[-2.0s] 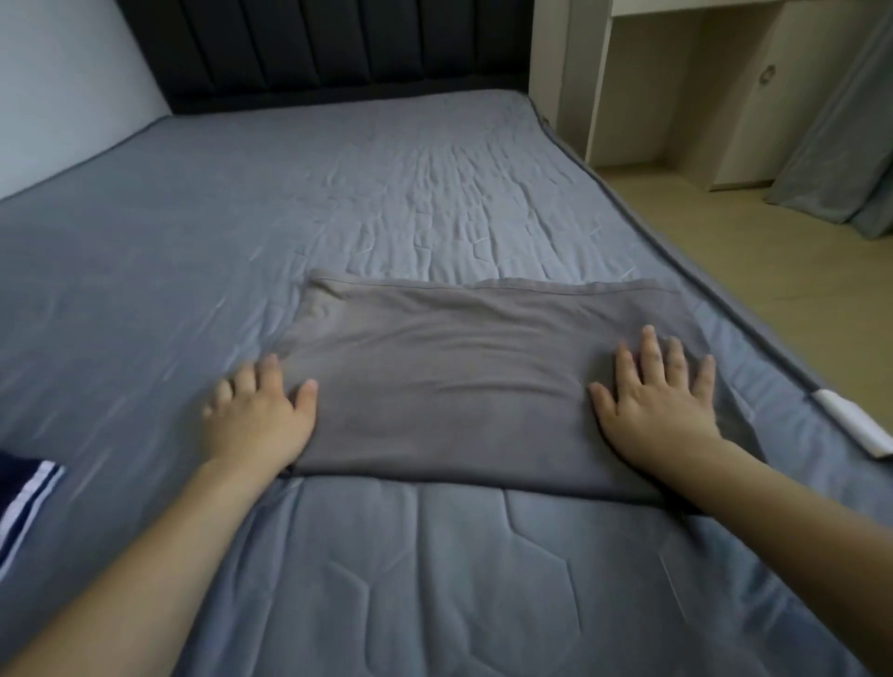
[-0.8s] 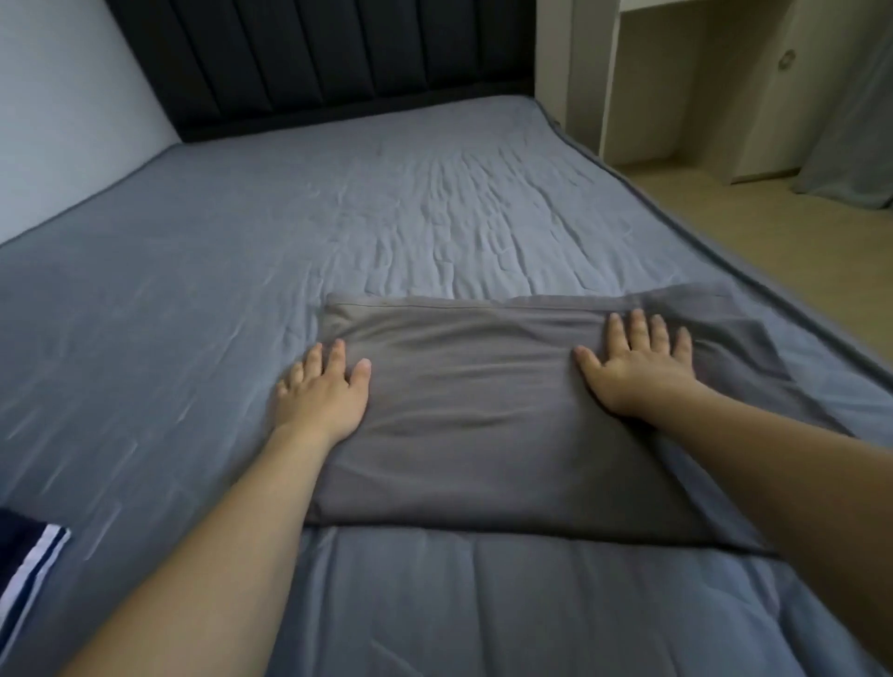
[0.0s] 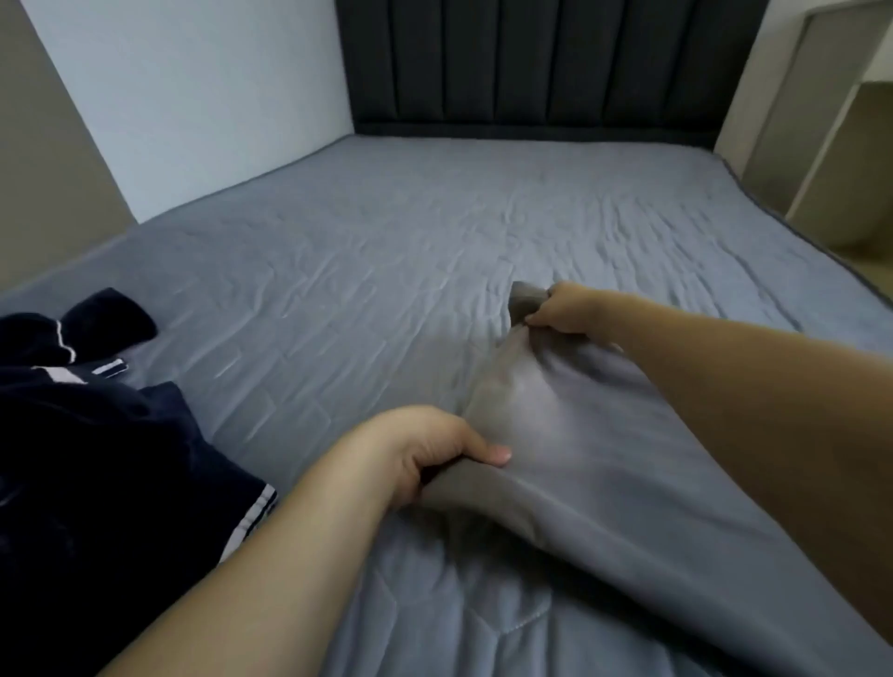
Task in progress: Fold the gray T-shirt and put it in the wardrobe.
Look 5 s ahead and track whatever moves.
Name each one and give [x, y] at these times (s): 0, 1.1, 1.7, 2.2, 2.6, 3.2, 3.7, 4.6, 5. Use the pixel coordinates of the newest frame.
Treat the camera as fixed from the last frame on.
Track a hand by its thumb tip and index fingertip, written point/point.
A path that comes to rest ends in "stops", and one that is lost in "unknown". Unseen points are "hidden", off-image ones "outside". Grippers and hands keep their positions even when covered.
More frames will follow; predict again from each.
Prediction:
gray T-shirt: [614, 468] hidden outside outside outside [682, 616] [494, 478] [507, 481] [537, 478]
right hand: [527, 315]/[547, 307] outside outside outside outside [706, 330]/[700, 332] [514, 310]/[537, 326] [614, 384]/[632, 413] [641, 399]/[643, 395]

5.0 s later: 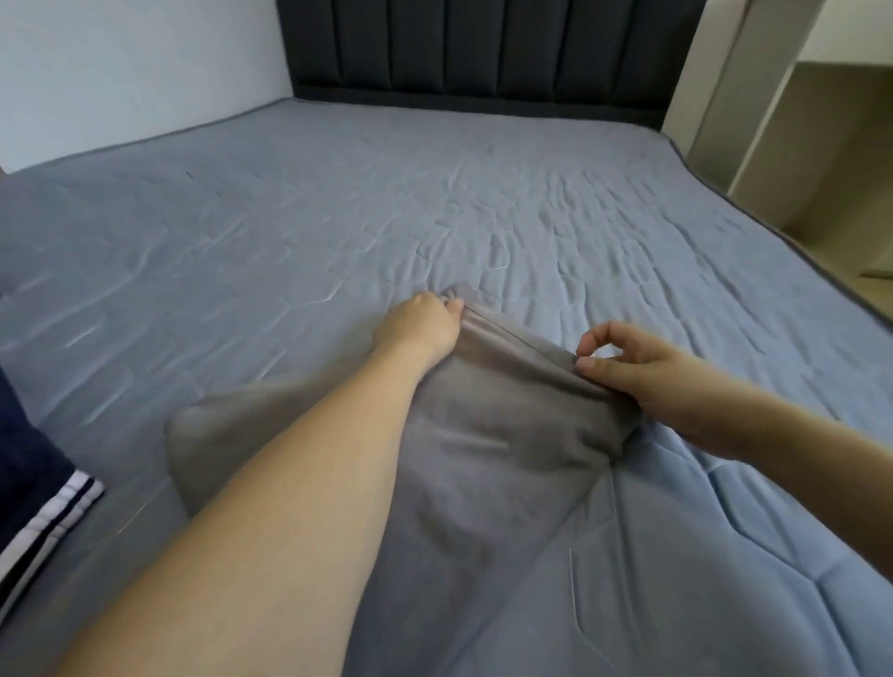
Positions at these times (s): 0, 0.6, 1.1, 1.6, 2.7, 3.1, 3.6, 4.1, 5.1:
gray T-shirt: [453, 461] [443, 484] [402, 489] [405, 492] hidden hidden hidden hidden hidden
left hand: [454, 297]/[425, 307] [434, 347]/[420, 313] [299, 404]/[260, 377] [293, 466]/[300, 464] unknown
right hand: [571, 368]/[573, 363] [521, 326]/[523, 292] [474, 366]/[499, 358] [427, 332]/[474, 348] unknown

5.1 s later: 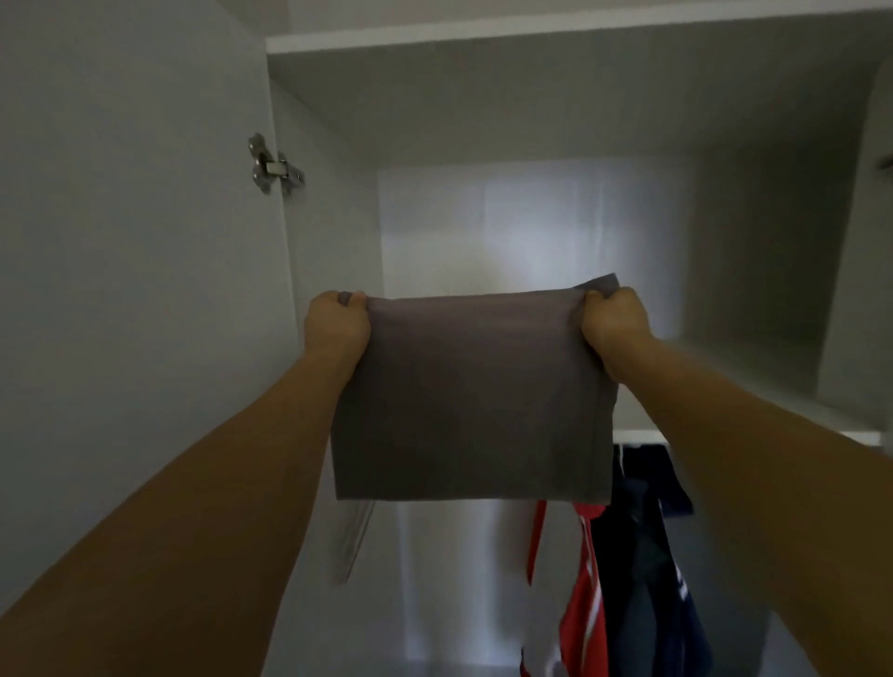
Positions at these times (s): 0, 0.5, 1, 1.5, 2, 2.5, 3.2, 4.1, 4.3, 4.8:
gray T-shirt: [474, 398] [460, 354] [456, 364] [443, 359] [447, 348] [447, 348] [424, 342] hidden hidden hidden
left hand: [354, 293]/[357, 316] [379, 294]/[380, 306] [399, 318]/[380, 317] [430, 350]/[413, 344] [432, 344]/[419, 336] [434, 341]/[419, 335] [544, 312]/[535, 292] outside unknown
right hand: [594, 290]/[596, 298] [519, 302]/[519, 306] [501, 321]/[513, 322] [465, 351]/[476, 342] [467, 344]/[478, 336] [467, 344]/[476, 334] [600, 324]/[614, 305] unknown

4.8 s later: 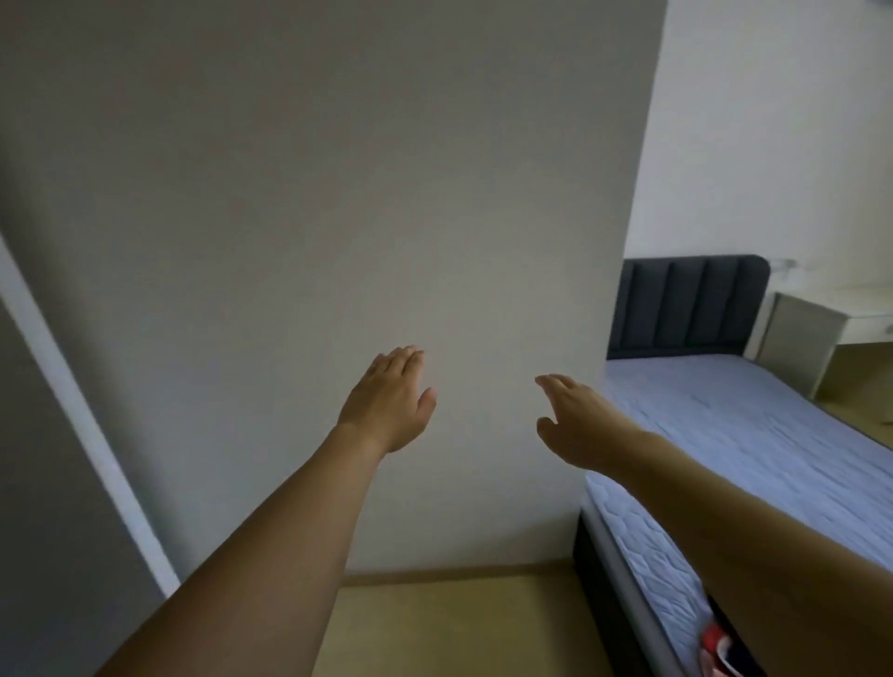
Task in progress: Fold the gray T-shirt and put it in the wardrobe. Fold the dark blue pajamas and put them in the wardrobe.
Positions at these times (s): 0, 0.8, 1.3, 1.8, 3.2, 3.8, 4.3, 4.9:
left hand: [432, 381]/[420, 344] [827, 459]/[785, 434] outside outside outside outside outside outside
right hand: [542, 413]/[539, 370] outside outside outside outside outside outside outside

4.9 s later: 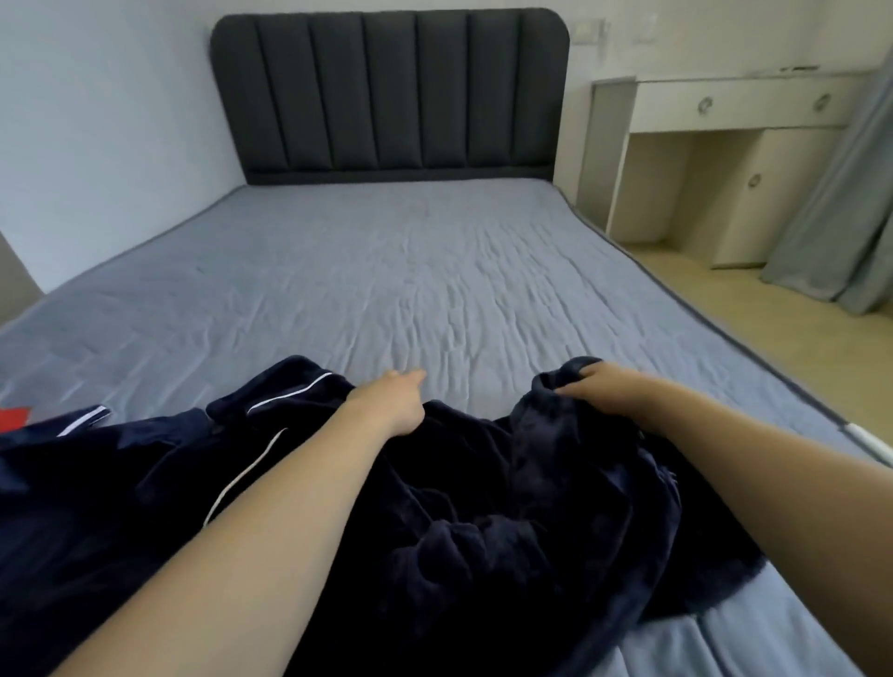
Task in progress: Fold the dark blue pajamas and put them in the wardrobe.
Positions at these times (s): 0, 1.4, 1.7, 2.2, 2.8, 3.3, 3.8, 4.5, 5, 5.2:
dark blue velvet pajama top: [481, 530] [422, 408] [449, 380] [494, 381] [551, 366] [544, 381] [628, 405] [708, 421] [651, 397] [604, 401]
left hand: [408, 397]/[419, 372] [421, 405]/[411, 378] [455, 356]/[450, 363] [542, 385]/[519, 368] [520, 380]/[504, 377] [569, 483]/[545, 430] [763, 501]/[721, 511] outside [654, 339]/[650, 340] [563, 308]/[556, 305]
right hand: [551, 394]/[561, 399] [451, 360]/[478, 380] [589, 322]/[576, 323] [623, 330]/[620, 348] [676, 337]/[664, 334] [666, 395]/[653, 398] [783, 373]/[780, 397] outside [880, 395]/[856, 391] [713, 335]/[708, 351]

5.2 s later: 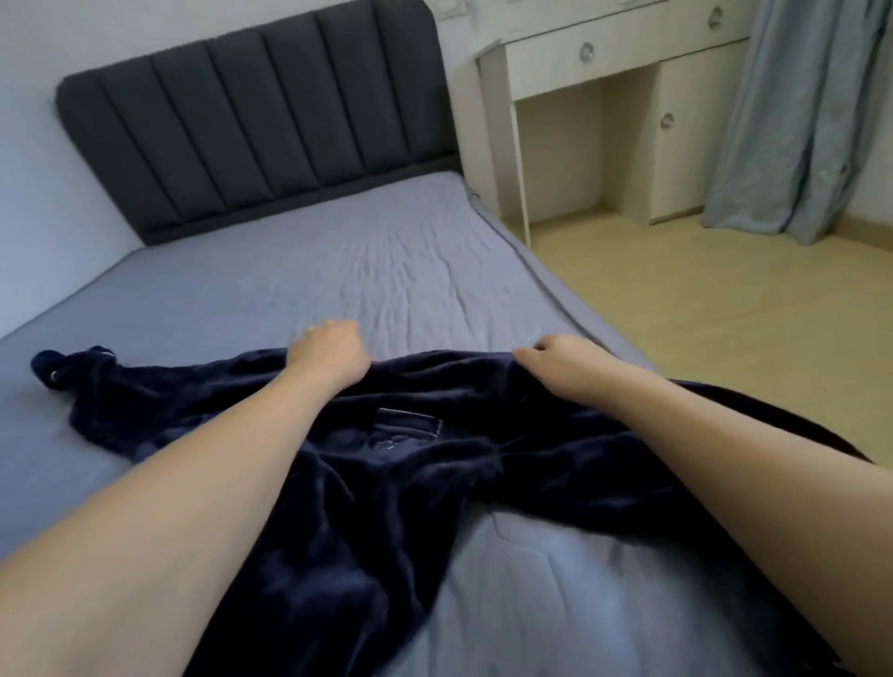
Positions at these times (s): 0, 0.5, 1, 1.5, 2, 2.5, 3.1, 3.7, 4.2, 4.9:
dark blue velvet pajama top: [363, 482] [352, 461] [360, 356] [352, 356] [356, 382] [273, 415] [212, 527] [224, 555] [245, 534] [286, 497]
left hand: [346, 349]/[350, 344] [289, 354]/[292, 359] [335, 331]/[329, 319] [312, 370]/[313, 362] [307, 404]/[305, 385] [209, 489]/[225, 490] outside/[203, 640] outside outside [132, 497]/[115, 473]
right hand: [516, 351]/[530, 367] [453, 359]/[460, 363] [385, 323]/[401, 301] [387, 318]/[404, 304] [379, 324]/[390, 310] [328, 453]/[318, 472] [393, 612]/[401, 643] [459, 634]/[472, 572] [194, 630]/[260, 566] [193, 465]/[222, 419]

